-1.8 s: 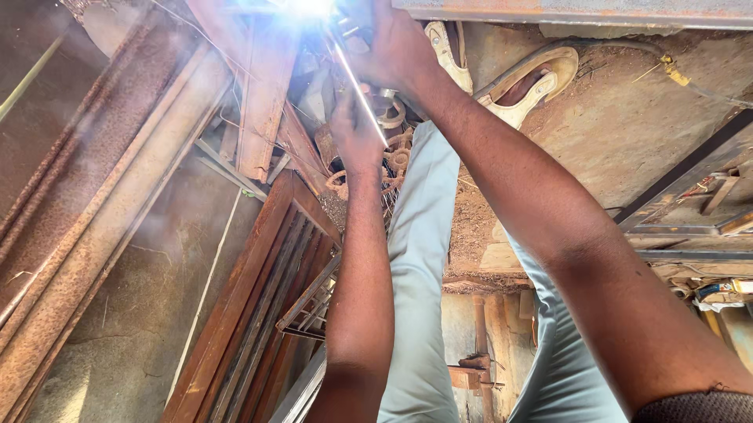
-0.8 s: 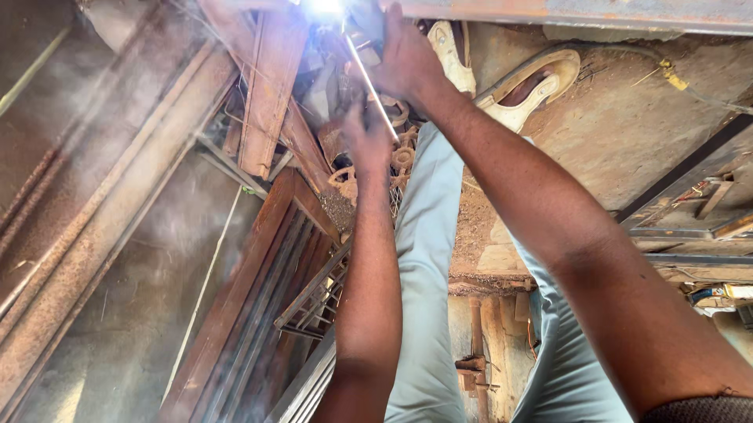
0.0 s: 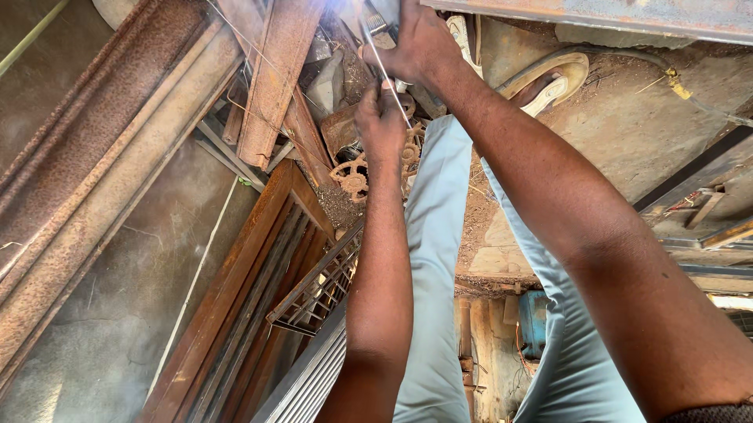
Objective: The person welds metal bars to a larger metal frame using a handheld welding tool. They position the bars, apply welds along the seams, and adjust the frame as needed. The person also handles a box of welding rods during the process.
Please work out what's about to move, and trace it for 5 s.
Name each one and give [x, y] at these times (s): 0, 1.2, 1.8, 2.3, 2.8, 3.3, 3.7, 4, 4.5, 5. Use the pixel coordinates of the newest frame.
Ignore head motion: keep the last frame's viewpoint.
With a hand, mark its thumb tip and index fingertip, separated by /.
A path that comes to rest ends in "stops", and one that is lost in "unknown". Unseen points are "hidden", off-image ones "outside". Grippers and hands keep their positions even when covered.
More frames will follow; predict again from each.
welding electrode holder: [384, 14] [382, 12] [387, 13] outside [529, 43] outside [650, 215] [639, 200] [664, 189] [669, 188]
short used welding rod: [386, 78] [369, 54] [372, 53] hidden hidden hidden hidden hidden hidden hidden
left hand: [388, 82]/[394, 84] [384, 87]/[388, 83] [388, 87]/[393, 84] [453, 84]/[437, 54] [421, 155]/[421, 142] [400, 237]/[398, 222] [402, 219]/[397, 205] [436, 207]/[431, 191] [422, 179]/[415, 160] [388, 171]/[384, 153]
right hand: [367, 54]/outside [363, 52]/outside [369, 55]/outside [434, 25]/outside outside [717, 239]/outside [623, 237]/[643, 238] [606, 223]/[630, 208] [622, 214]/[680, 204] [625, 215]/[675, 206]

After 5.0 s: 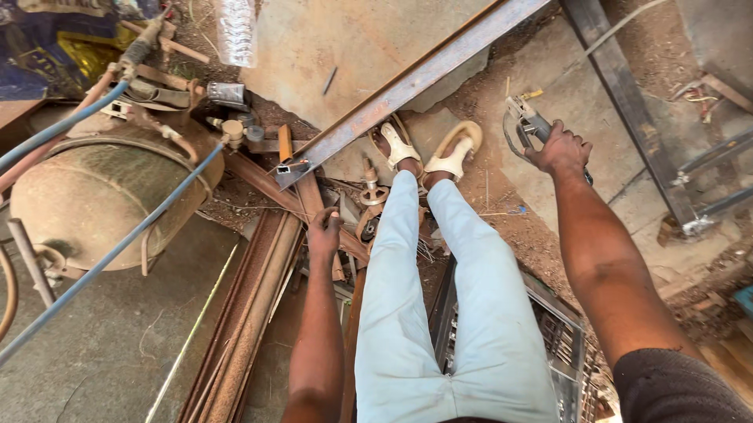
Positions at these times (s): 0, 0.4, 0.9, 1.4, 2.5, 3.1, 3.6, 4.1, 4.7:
welding electrode holder: [533, 123] [512, 132] [545, 206] [637, 303] [661, 342] outside outside outside outside
left hand: [335, 214]/[334, 209] [336, 221]/[336, 216] [340, 266]/[333, 260] [350, 336]/[340, 322] [458, 202]/[457, 184] outside outside outside outside
right hand: [524, 156]/[556, 127] [511, 163]/[539, 135] [542, 230]/[544, 196] [618, 320]/[622, 292] [647, 348]/[648, 342] outside outside outside outside

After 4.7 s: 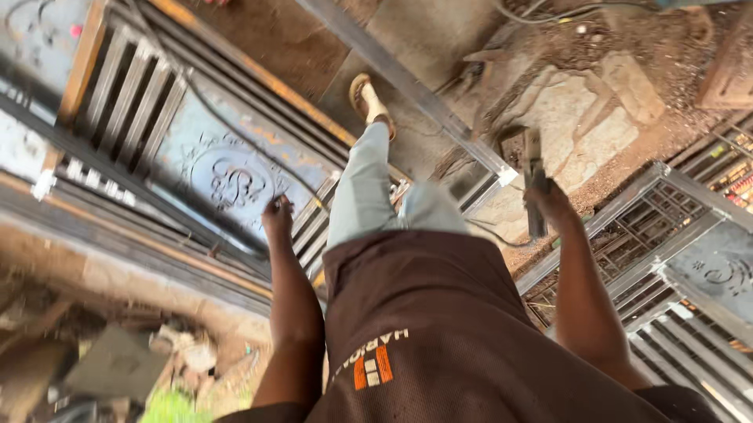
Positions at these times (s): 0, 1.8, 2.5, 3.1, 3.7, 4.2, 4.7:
welding electrode holder: [534, 179] outside outside outside outside outside outside
red Weldex welding rod box: hidden outside [202, 24] [188, 11] stops
left hand: [286, 192]/[286, 191] outside [190, 61]/[192, 64] [181, 50]/[180, 47] [188, 54]/[187, 51] stops
right hand: [525, 186]/[530, 191] outside outside outside outside outside outside

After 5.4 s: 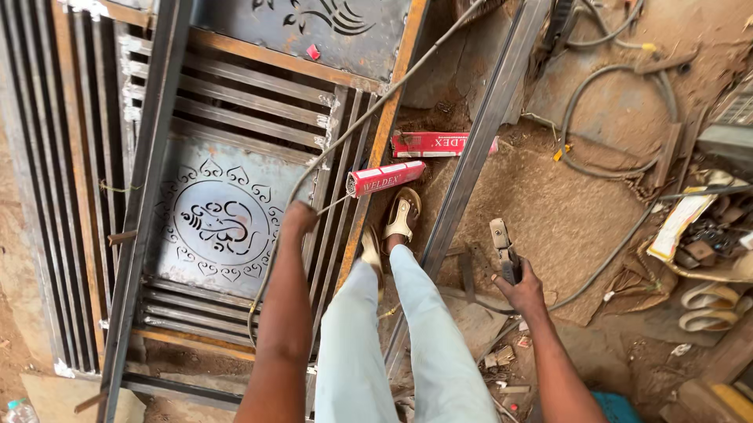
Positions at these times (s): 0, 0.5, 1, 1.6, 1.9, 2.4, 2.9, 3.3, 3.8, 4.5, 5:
welding electrode holder: [506, 251] [515, 257] [542, 299] [551, 314] [447, 405] outside outside outside outside outside outside
long welding rod: [333, 204] [304, 284] outside outside outside outside outside outside outside outside outside
left hand: [316, 215]/[308, 217] [313, 317]/[318, 314] outside outside outside outside outside outside outside outside outside
right hand: [495, 279]/[513, 264] [507, 288]/[527, 262] [552, 337]/[561, 295] [572, 336]/[566, 298] [490, 417]/[449, 391] outside outside outside outside outside outside

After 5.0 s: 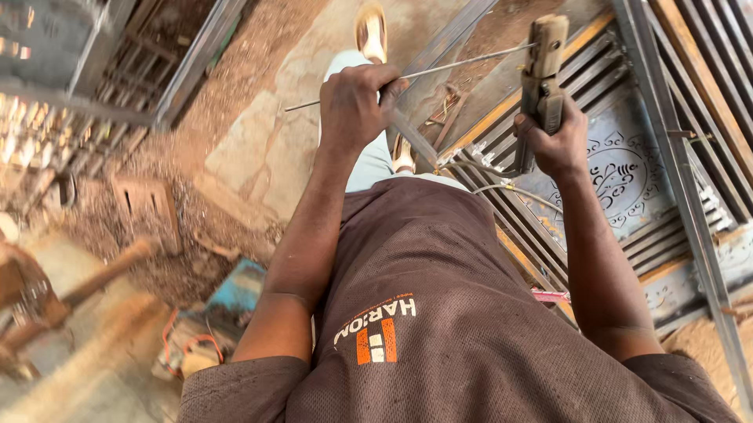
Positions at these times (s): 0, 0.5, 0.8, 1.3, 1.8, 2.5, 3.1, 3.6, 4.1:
welding electrode holder: [541, 88] outside outside outside outside outside outside outside outside
long welding rod: [412, 76] outside outside outside outside outside outside outside outside
left hand: [406, 79]/[396, 82] outside outside outside outside outside outside outside outside
right hand: [520, 117]/[531, 107] outside outside outside outside outside outside outside outside

